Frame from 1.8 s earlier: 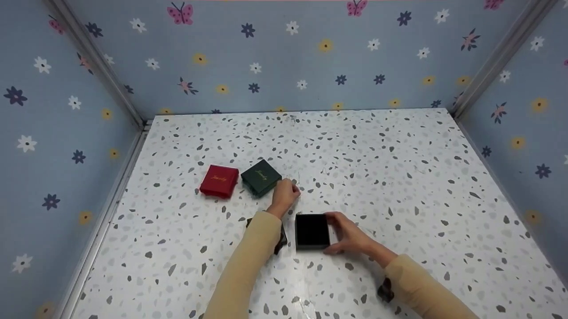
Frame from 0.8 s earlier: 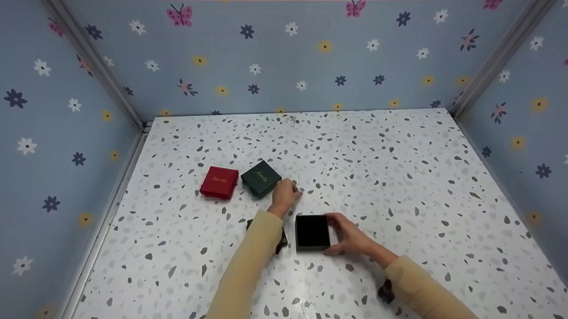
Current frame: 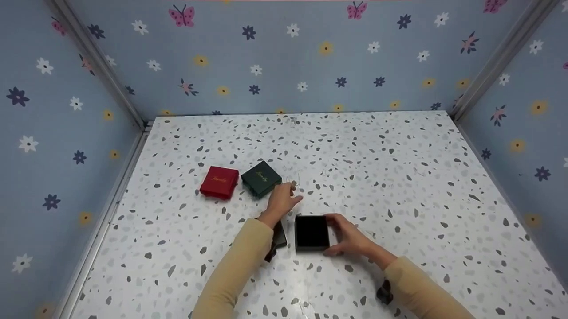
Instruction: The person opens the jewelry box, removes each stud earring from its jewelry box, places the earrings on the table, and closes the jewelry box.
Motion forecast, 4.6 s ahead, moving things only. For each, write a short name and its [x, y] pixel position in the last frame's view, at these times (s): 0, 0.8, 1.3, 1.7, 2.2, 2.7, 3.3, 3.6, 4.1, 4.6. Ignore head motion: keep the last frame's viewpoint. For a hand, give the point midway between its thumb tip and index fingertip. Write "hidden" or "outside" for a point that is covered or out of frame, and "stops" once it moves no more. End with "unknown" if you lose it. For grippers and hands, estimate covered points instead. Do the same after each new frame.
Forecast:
dark green jewelry box lid with gold lettering: [278, 236] [278, 236] [278, 236] [278, 236] [275, 232] [276, 233] [279, 229] [285, 228] [295, 228] [306, 228]
left hand: [292, 188] [286, 201] [281, 210] [277, 215] [275, 225] [276, 226] [278, 222] [283, 221] [294, 222] [305, 223]

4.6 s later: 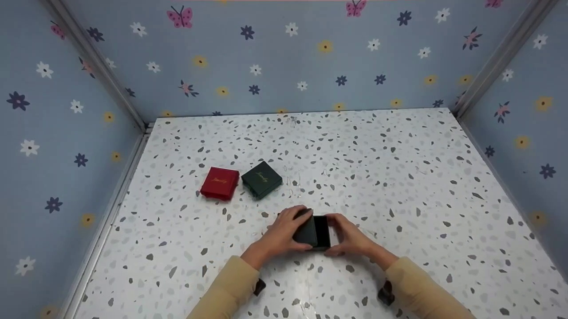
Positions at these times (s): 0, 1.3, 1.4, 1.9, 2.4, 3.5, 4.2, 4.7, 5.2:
dark green jewelry box base with black insert: [321, 234] [319, 243] [319, 243] [319, 244] [319, 244] [317, 244] [308, 245] stops
dark green jewelry box lid with gold lettering: [304, 229] [320, 232] [320, 232] [320, 233] hidden [318, 233] [310, 233] stops
left hand: [306, 223] [322, 226] stops
right hand: [318, 229] [320, 228] [320, 228] [319, 229] [320, 230] [320, 226] [306, 230] [301, 232] [299, 233]

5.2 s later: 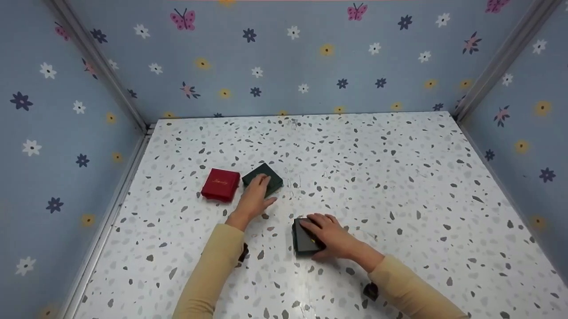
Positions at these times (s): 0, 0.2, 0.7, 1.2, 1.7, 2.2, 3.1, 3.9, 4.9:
dark green jewelry box base with black insert: [309, 249] [309, 249] [308, 249] [308, 249] [308, 249] [308, 249] [328, 227] [349, 197] [375, 182]
dark green jewelry box lid with gold lettering: [308, 237] [308, 236] [308, 236] [307, 236] [308, 236] [307, 236] [330, 214] [352, 187] [378, 175]
dark green jewelry box lid with gold lettering: [264, 178] [266, 179] [269, 179] [270, 179] [269, 178] [271, 181] [275, 187] [288, 199] [311, 221]
dark green jewelry box base with black insert: [271, 189] [271, 188] [272, 187] [271, 188] [272, 188] [274, 191] [278, 196] [291, 211] [312, 234]
left hand: [267, 183] [265, 179] [263, 176] [262, 176] [263, 175] [263, 178] [268, 184] [282, 196] [304, 218]
right hand: [299, 235] [299, 234] [300, 234] [300, 234] [300, 234] [300, 234] [321, 211] [345, 185] [373, 172]

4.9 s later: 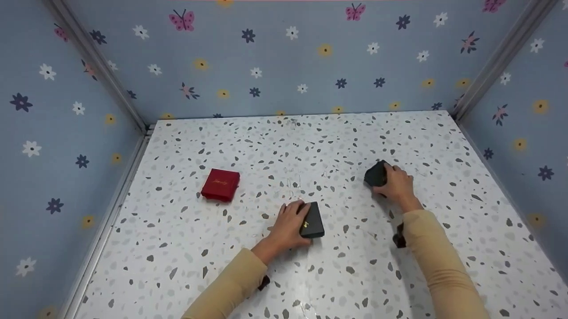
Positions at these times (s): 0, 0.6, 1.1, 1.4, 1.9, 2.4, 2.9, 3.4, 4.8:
dark green jewelry box base with black insert: [375, 181] [388, 179] [395, 180] [395, 180] [395, 180] [404, 182] stops
dark green jewelry box lid with gold lettering: [377, 174] [391, 172] [397, 174] [397, 174] [397, 173] [404, 176] stops
dark green jewelry box lid with gold lettering: [311, 220] [316, 230] stops
dark green jewelry box base with black insert: [312, 233] [317, 245] stops
left hand: [304, 217] [310, 228] stops
right hand: [373, 171] [388, 170] [393, 172] [393, 172] [391, 170] [386, 167] [375, 177] [362, 192] [327, 226]

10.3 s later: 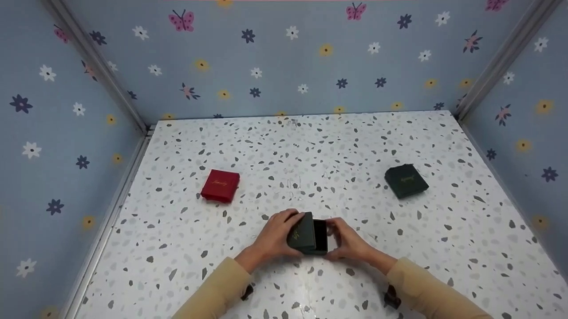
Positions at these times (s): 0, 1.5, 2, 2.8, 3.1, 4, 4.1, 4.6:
dark green jewelry box lid with gold lettering: [301, 232] [275, 229] [274, 229] [267, 229] stops
left hand: [297, 229] [272, 227] [272, 224] [284, 223] [290, 226] [301, 233] stops

